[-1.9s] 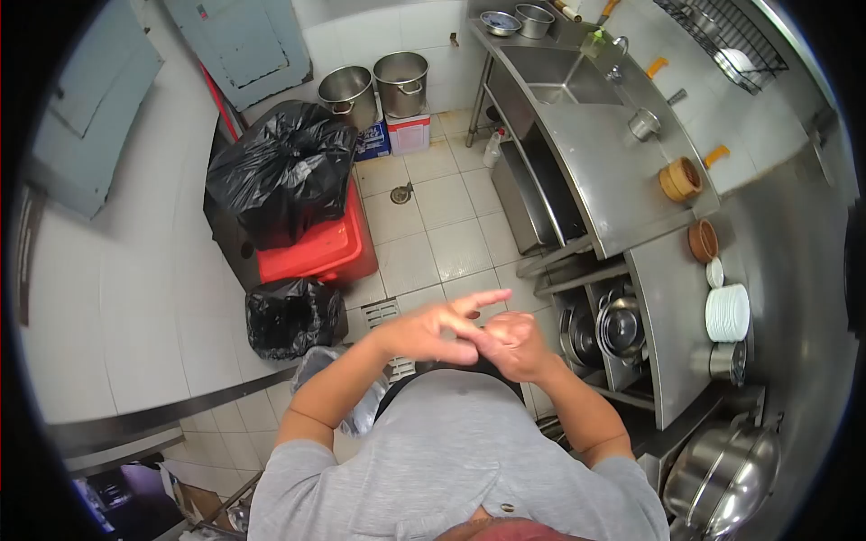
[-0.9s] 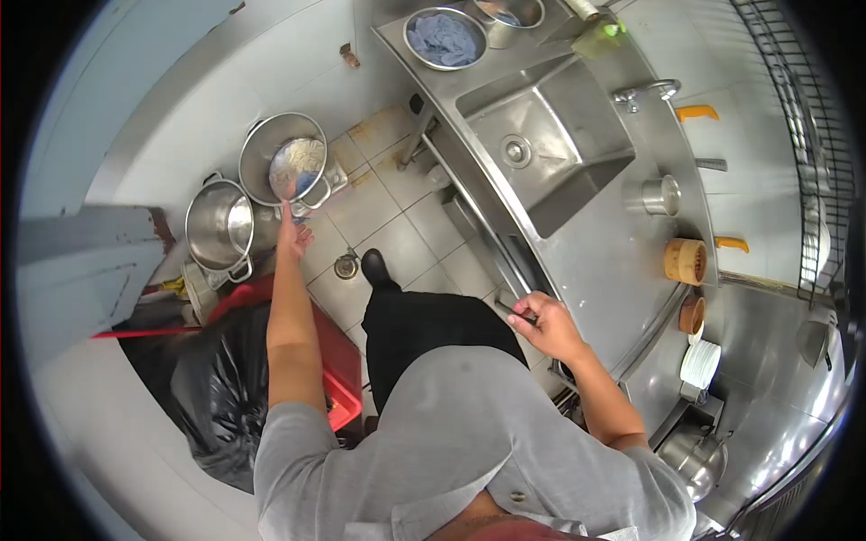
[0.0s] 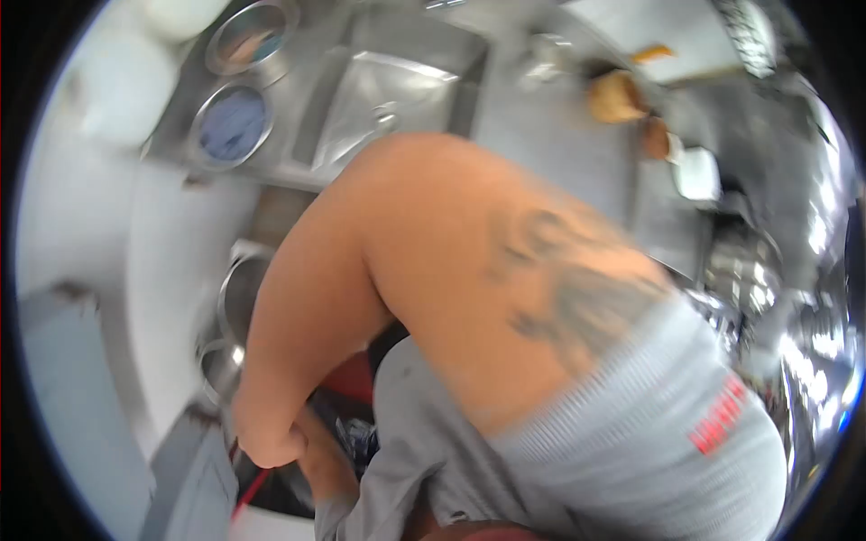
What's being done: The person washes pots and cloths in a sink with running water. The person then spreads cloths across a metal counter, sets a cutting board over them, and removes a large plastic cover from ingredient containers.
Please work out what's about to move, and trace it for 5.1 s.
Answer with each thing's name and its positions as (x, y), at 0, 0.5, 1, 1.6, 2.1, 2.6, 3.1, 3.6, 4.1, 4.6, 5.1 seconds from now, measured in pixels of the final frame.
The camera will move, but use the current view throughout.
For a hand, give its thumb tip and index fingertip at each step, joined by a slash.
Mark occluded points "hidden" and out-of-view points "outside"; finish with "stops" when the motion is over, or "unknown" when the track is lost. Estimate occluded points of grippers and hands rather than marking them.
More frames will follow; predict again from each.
large steel stockpot: (249, 298) (275, 352) (359, 254) (399, 154) (425, 101) (411, 57) (406, 82) (415, 68) stops
blue and orange cloths: (266, 318) (305, 364) hidden hidden hidden hidden hidden hidden hidden hidden hidden
white cloths: (252, 290) (286, 325) (399, 204) (525, 82) hidden hidden hidden hidden hidden hidden hidden
left hand: (274, 349)/(278, 339) (274, 414)/(278, 412) (244, 155)/(233, 179) outside/(392, 15) outside (347, 51)/(333, 60) (369, 105)/(362, 102) (377, 86)/(358, 85) outside outside/(461, 15) (379, 91)/(365, 106)
right hand: (291, 430)/(285, 425) (350, 370)/(337, 348) (452, 236)/(493, 211) (514, 85)/(495, 110) (550, 62)/(556, 106) (520, 16)/(522, 13) outside/(451, 0) (423, 32)/(414, 38) (431, 7)/(432, 6) outside (451, 116)/(460, 106)

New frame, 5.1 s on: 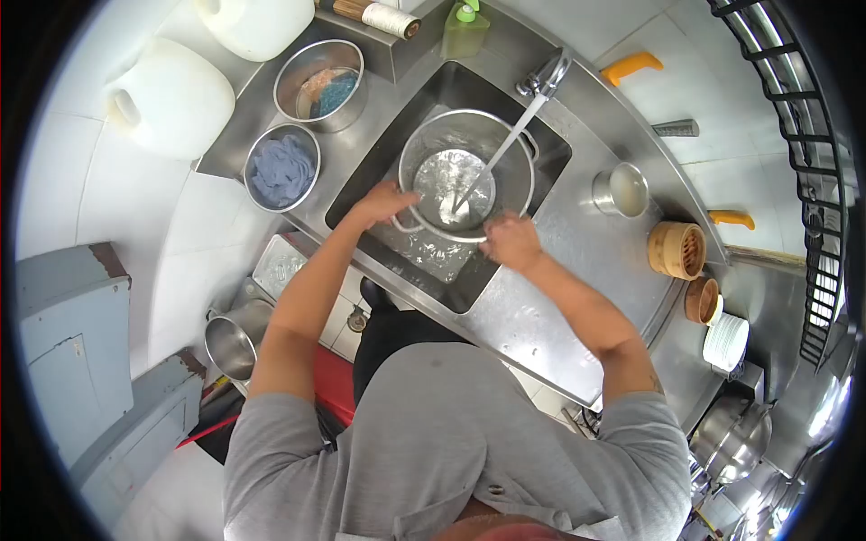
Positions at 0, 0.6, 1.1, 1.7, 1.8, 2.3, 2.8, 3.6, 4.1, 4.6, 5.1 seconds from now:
large steel stockpot: (465, 176) (474, 155) (449, 185) (399, 203) (396, 212) (452, 211) (480, 183) (480, 178) (480, 178) (463, 158) (437, 335)
left hand: (421, 195)/(409, 198) (415, 169)/(407, 178) (292, 139)/(312, 119) (135, 447)/(131, 381) (140, 455)/(133, 393) (160, 419)/(166, 360) (388, 195)/(395, 194) (510, 113)/(532, 136) (422, 154)/(404, 132) (402, 138)/(399, 153) (355, 291)/(353, 200)
right hand: (480, 246)/(494, 236) (489, 235)/(520, 222) (531, 157)/(524, 181) (552, 224)/(519, 206) (554, 234)/(521, 212) (498, 222)/(521, 238) (501, 230)/(509, 230) (512, 125)/(508, 135) (482, 211)/(493, 196) (474, 211)/(506, 202) (450, 303)/(539, 306)

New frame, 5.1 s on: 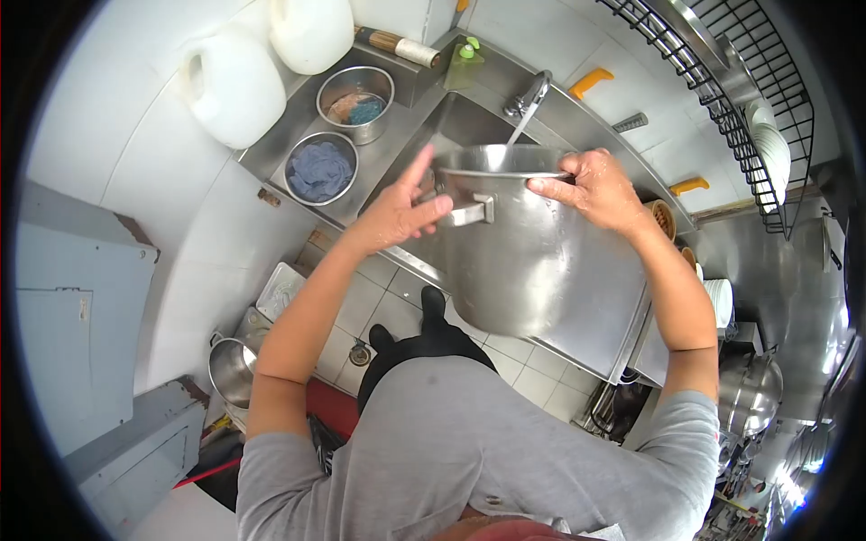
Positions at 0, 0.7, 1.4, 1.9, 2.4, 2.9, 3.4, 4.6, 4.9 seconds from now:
large steel stockpot: (510, 235) (488, 187) (465, 167) (483, 177) (482, 186) (482, 186) (488, 161) (457, 179) (452, 168)
left hand: (449, 203)/(430, 155) (442, 153)/(418, 130) (428, 188)/(407, 162) (450, 165)/(438, 148) (495, 119)/(515, 129) (484, 136)/(480, 145) (380, 218)/(378, 213) (296, 494)/(290, 478) (290, 502)/(282, 484)
right hand: (528, 189)/(577, 194) (470, 101)/(514, 112) (478, 218)/(499, 207) (495, 144)/(490, 147) (510, 120)/(505, 122) (494, 162)/(499, 164) (489, 195)/(507, 196) (576, 214)/(558, 204) (576, 215)/(550, 202)

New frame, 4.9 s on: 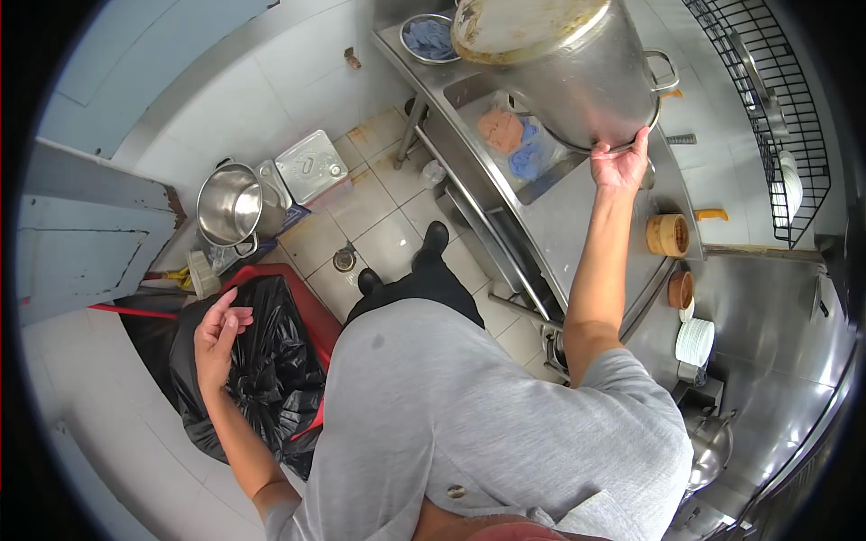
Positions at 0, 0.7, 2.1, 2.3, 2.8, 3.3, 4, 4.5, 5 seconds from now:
large steel stockpot: (564, 65) (334, 195) (310, 143) stops
blue and orange cloths: (516, 142) (516, 142) (516, 142) (516, 142) (514, 138) (512, 157) (550, 123) (576, 128) (559, 138)
small steel cup: (647, 174) (647, 174) (640, 177) (636, 204) (639, 256) stops
left hand: (233, 313)/(234, 291) (240, 324)/(239, 306) (559, 87)/(553, 95) (587, 93)/(581, 105) (560, 81)/(553, 80) (539, 104)/(518, 109) (590, 100)/(582, 111) (601, 82)/(605, 104) (592, 86)/(593, 104)
right hand: (647, 128)/(630, 114) (341, 160)/(368, 164) (641, 182)/(643, 185) (640, 209)/(641, 212) (547, 124)/(558, 125) (560, 111)/(562, 109) (597, 95)/(599, 99) (580, 80)/(596, 88) (597, 90)/(601, 98)

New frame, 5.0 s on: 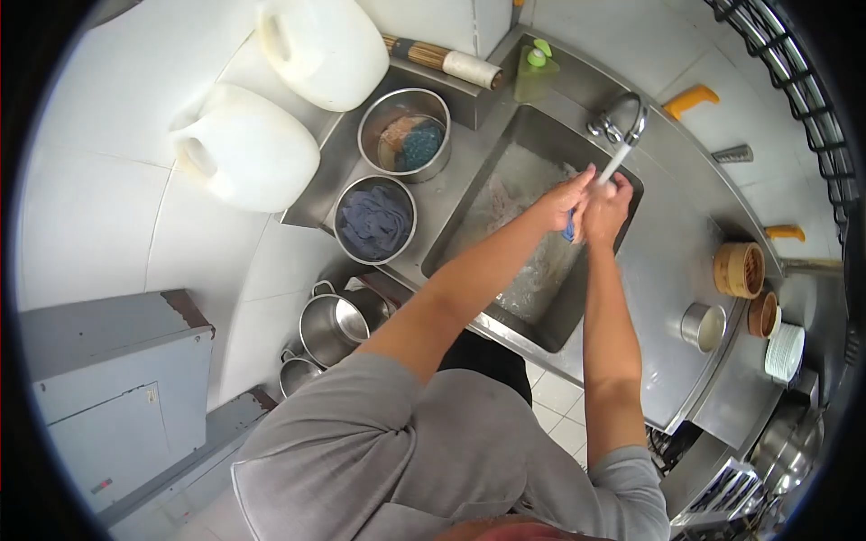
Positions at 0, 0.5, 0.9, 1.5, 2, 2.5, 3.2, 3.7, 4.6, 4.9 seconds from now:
blue and orange cloths: (583, 212) (584, 212) (595, 193) (680, 251) (692, 258) stops
white cloths: (506, 203) (506, 203) (531, 219) (556, 236) (550, 246) (607, 204) (582, 199) (592, 188) stops
left hand: (592, 166)/(603, 187) (598, 177)/(605, 198) (603, 157)/(617, 197) (565, 218)/(565, 180) (539, 233)/(544, 230) (609, 191)/(603, 181) (597, 179)/(602, 184) (582, 154)/(604, 174) (597, 147)/(608, 183) (579, 155)/(603, 180)
right hand: (600, 181)/(609, 179) (596, 177)/(601, 179) (575, 185)/(590, 181) (696, 244)/(712, 240) (599, 290)/(605, 278) (646, 203)/(618, 184) (600, 176)/(622, 168) (623, 163)/(630, 159) (586, 204)/(602, 181) (601, 181)/(609, 166)

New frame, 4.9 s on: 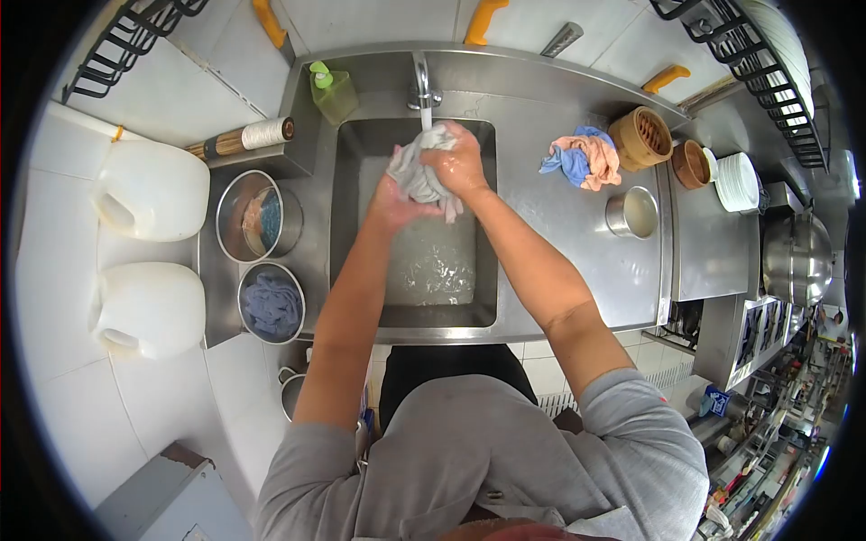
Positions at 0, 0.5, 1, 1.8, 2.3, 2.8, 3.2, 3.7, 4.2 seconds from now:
left hand: (393, 145)/(433, 150) (413, 137)/(437, 150) (392, 141)/(436, 141) (414, 121)/(440, 126) (427, 150)/(442, 156) (403, 143)/(437, 144) (405, 122)/(444, 129) (419, 135)/(441, 144) (441, 155)/(452, 152)
right hand: (419, 158)/(422, 137) (396, 171)/(422, 147) (425, 142)/(442, 119) (420, 144)/(434, 127) (424, 152)/(435, 153) (446, 118)/(437, 127) (405, 168)/(432, 132) (422, 132)/(440, 128) (406, 166)/(426, 152)

